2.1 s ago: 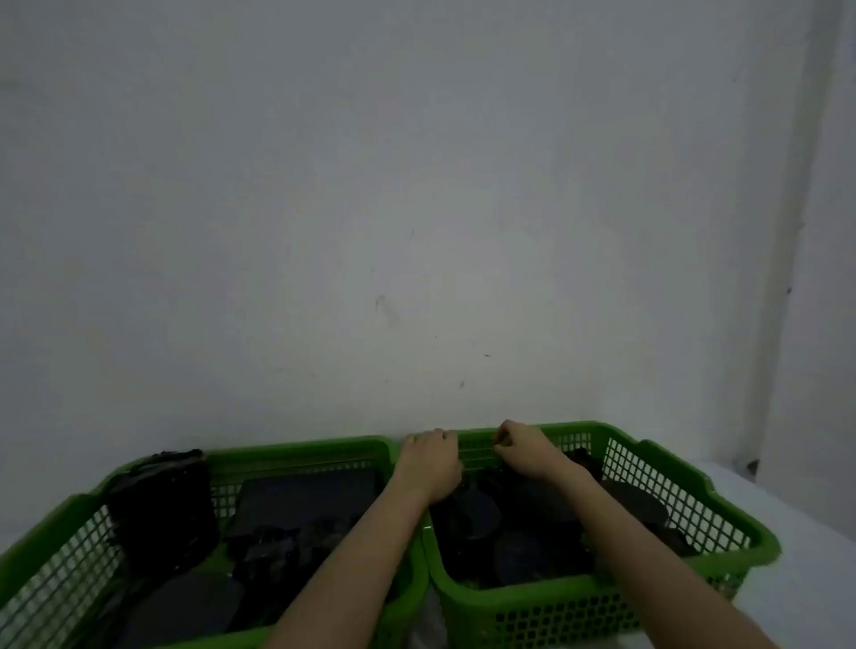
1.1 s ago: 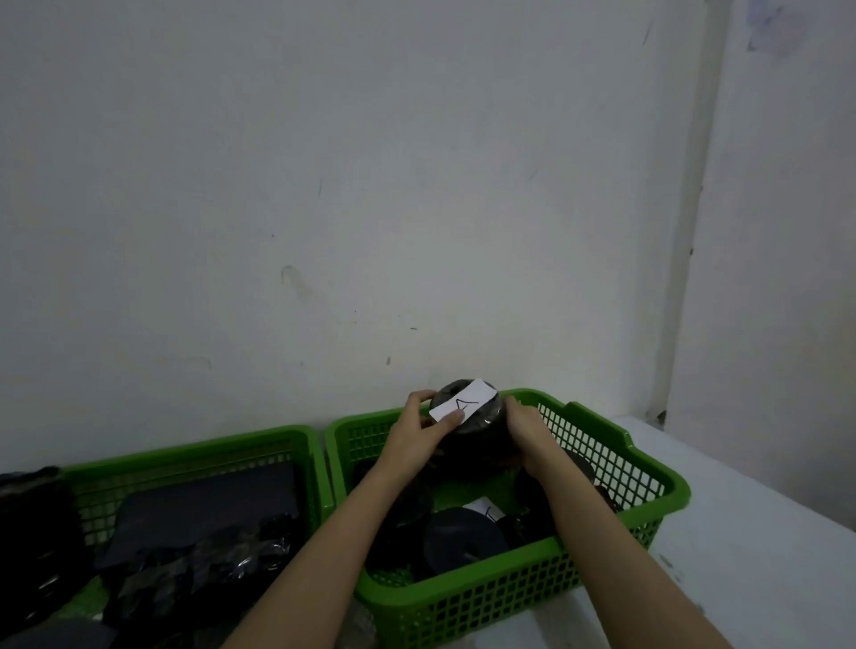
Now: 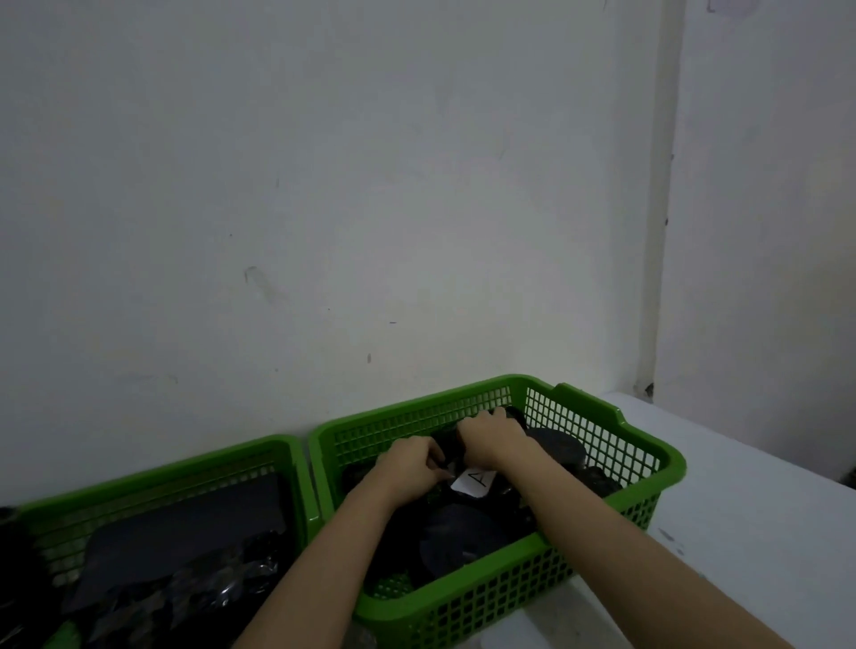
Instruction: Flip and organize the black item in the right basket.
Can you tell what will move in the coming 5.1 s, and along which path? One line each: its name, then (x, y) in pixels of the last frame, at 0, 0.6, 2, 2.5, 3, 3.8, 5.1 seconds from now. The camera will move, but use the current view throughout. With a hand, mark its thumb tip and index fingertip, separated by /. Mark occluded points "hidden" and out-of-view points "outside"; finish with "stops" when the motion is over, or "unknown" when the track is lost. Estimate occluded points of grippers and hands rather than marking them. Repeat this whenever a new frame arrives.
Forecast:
oblong black package labeled A: (468, 434) (463, 425) (476, 403) (477, 430) stops
oblong black package labeled A: (354, 479) (354, 479) (354, 479) (354, 479) (396, 461) (393, 390) (372, 470)
short black cylinder labeled A: (399, 538) (399, 538) (399, 538) (399, 538) (399, 538) (399, 538) (380, 517)
left hand: (447, 471)/(441, 459) (434, 459)/(424, 439) (433, 389)/(444, 409) (439, 394)/(446, 433) (353, 381)/(334, 410) (364, 378)/(354, 391) (325, 345)/(344, 380)
right hand: (468, 448)/(469, 434) (492, 426)/(489, 392) (502, 374)/(518, 382) (491, 387)/(509, 378) (396, 434)/(415, 413) (428, 375)/(423, 384) (377, 533)/(360, 475)

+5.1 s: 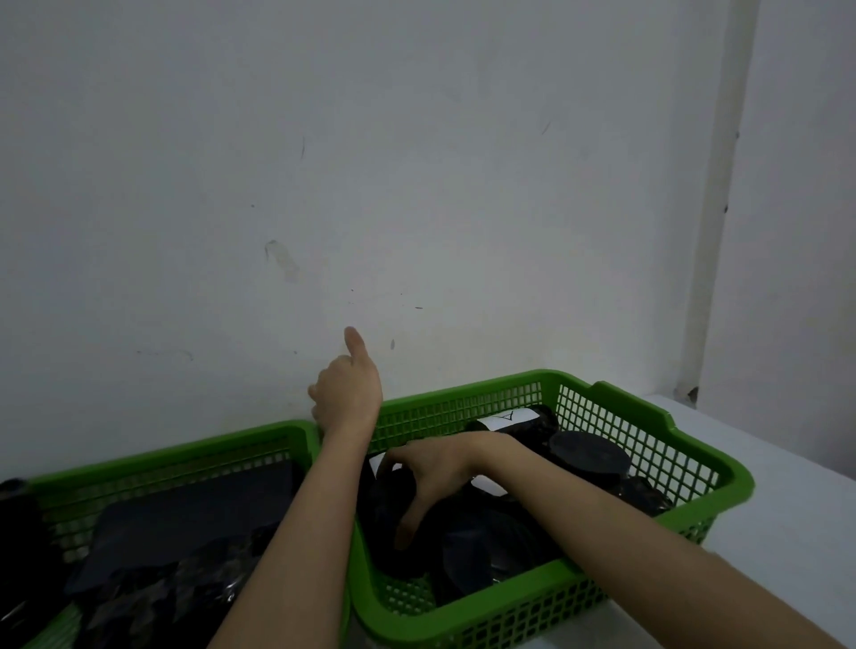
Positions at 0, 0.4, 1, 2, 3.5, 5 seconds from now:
short black cylinder labeled A: (399, 515) (419, 374) (416, 402) (415, 515) stops
left hand: (346, 327)/(364, 366) (324, 322)/(386, 348) (335, 343)/(372, 376) (414, 355)/(443, 428) (474, 406)/(467, 501) (513, 390)/(508, 427)
right hand: (394, 532)/(378, 468) (433, 345)/(401, 380) (425, 378)/(424, 382) (450, 562)/(468, 465) (485, 503)/(482, 506) (566, 478)/(603, 416)

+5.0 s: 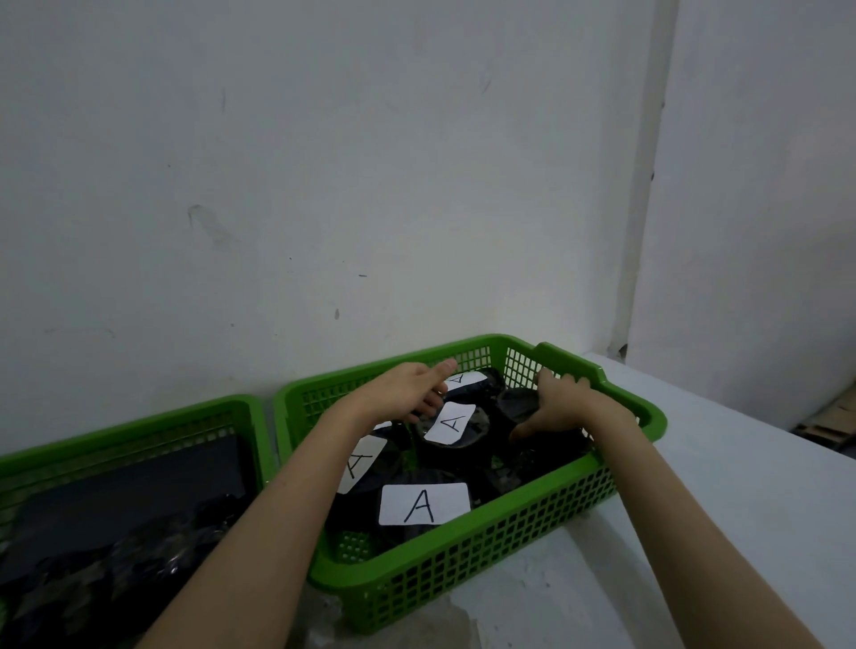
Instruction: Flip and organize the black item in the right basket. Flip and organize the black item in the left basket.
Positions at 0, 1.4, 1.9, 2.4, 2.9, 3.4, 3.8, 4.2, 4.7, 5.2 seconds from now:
small round black package labeled A: (524, 412) (516, 411) (502, 417) stops
long black package labeled A: (542, 459) (542, 459) (530, 468) (553, 413) (542, 374) (545, 464) (531, 458) stops
left hand: (455, 352)/(452, 389) (465, 361)/(469, 388) (466, 377)/(464, 402) (448, 335)/(465, 382) (494, 392)/(502, 392) (510, 469)/(496, 460) (510, 415)/(495, 429) (283, 320)/(281, 326) outside/(4, 564) outside
right hand: (507, 431)/(541, 374) (523, 392)/(556, 407) (477, 481)/(500, 455) (518, 361)/(526, 375) (573, 329)/(557, 354) (547, 436)/(582, 442) (533, 402)/(559, 388) (323, 415)/(332, 370) outside outside/(44, 633)

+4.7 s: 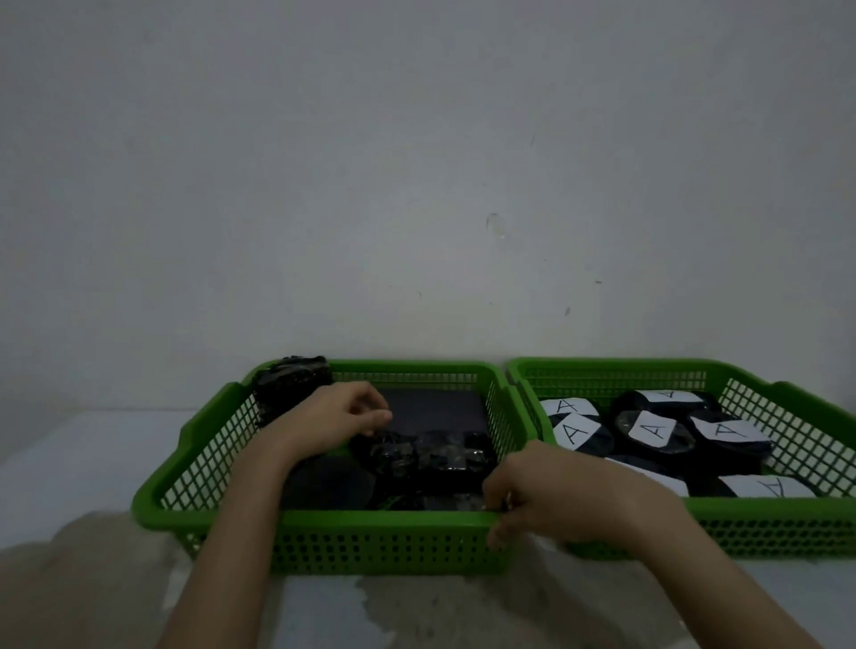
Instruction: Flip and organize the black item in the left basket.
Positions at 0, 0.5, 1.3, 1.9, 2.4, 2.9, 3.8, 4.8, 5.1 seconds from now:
round black package labeled B: (329, 484) (329, 484) (328, 461) (323, 392) (320, 457) (330, 484) stops
small oblong black package labeled B: hidden (269, 487) (269, 487) (269, 487) (275, 488) (280, 489) (248, 432) (263, 492) (263, 492)
tall black cylinder labeled B: (290, 385) (290, 385) (290, 385) (290, 385) (290, 385) (290, 385) (290, 385) (287, 395) (306, 358)
left hand: (392, 415)/(389, 415) (313, 438)/(285, 467) (314, 399)/(334, 416) (309, 390)/(315, 364) (303, 449)/(298, 457) (292, 501)/(285, 453) (238, 417)/(251, 411) (274, 401)/(266, 372) (266, 361)/(235, 356)
right hand: (478, 535)/(488, 511) (395, 440)/(423, 456) (314, 401)/(352, 419) (357, 383)/(318, 390) (333, 433)/(343, 423) (347, 449)/(337, 440) (274, 399)/(282, 399) (284, 391)/(305, 371) (352, 327)/(344, 344)

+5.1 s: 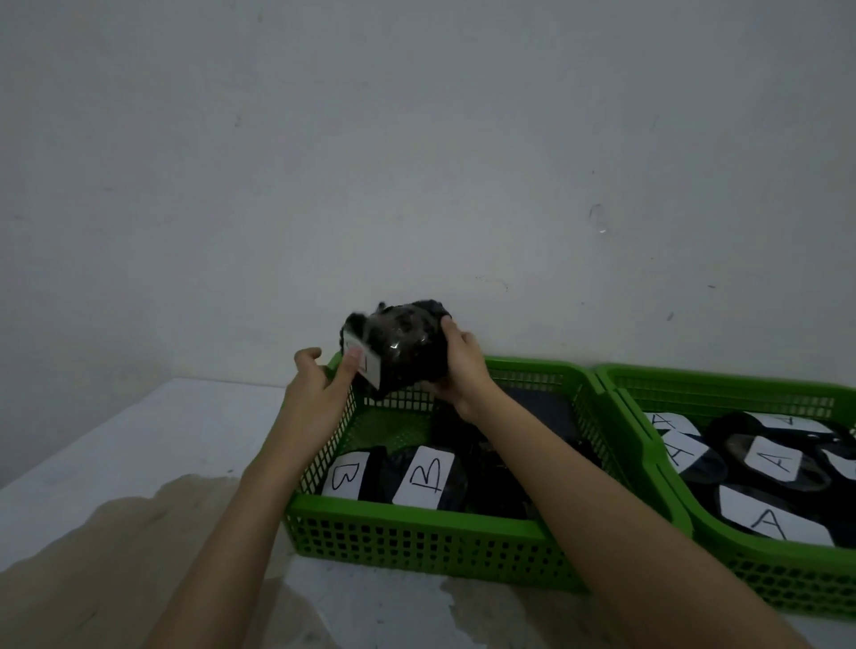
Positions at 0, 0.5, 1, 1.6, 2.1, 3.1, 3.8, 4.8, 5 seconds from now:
tall black cylinder labeled B: (397, 347) (371, 358) (373, 384) (380, 372) stops
flat black box labeled B: (538, 413) (538, 413) (538, 413) (538, 413) (522, 405) (531, 345) (525, 387) (536, 406) (536, 406)
glossy oblong black package labeled B: (526, 463) (526, 463) (526, 463) (526, 463) (526, 463) (526, 463) (526, 463) (538, 457) (515, 359)
left hand: (360, 346)/(325, 338) (391, 353)/(336, 361) (380, 373)/(377, 385) (405, 417)/(392, 422) (429, 399)/(421, 410) (491, 377)/(436, 353) (467, 433)/(450, 385) (430, 367)/(443, 355) (452, 346)/(454, 353)
right hand: (439, 318)/(426, 334) (418, 323)/(407, 356) (387, 362)/(389, 383) (450, 398)/(476, 373) (451, 436)/(474, 365) (551, 317)/(526, 301) (550, 339)/(565, 343) (466, 450)/(478, 412) (502, 328)/(499, 297)

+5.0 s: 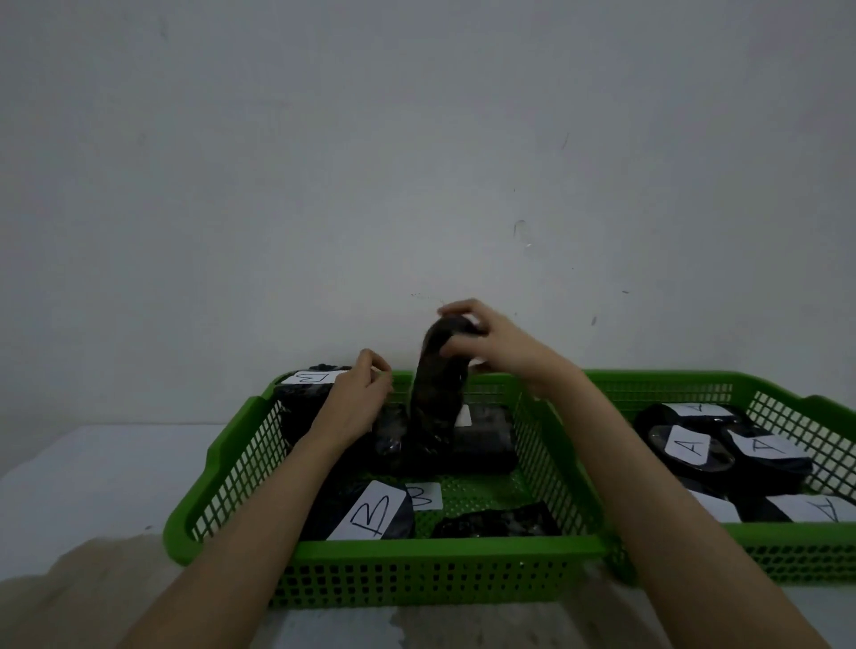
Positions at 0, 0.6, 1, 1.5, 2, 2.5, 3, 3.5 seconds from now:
glossy oblong black package labeled B: (441, 381) (468, 454) (482, 477) (505, 478) stops
oblong black package labeled B: (495, 523) (495, 523) (495, 523) (496, 520) (485, 470) (493, 447) (503, 525) (503, 525)
left hand: (391, 366)/(393, 373) (423, 456)/(430, 459) (437, 468)/(434, 450) (445, 466)/(439, 446) (458, 405)/(446, 410) (453, 452)/(440, 432) (454, 456)/(450, 467) (451, 435)/(450, 448)
right hand: (437, 345)/(433, 314) (515, 459)/(502, 422) (490, 465)/(494, 433) (445, 502)/(442, 481) (488, 482)/(472, 447) (526, 406)/(501, 401) (515, 493)/(499, 489) (515, 454)/(511, 459)

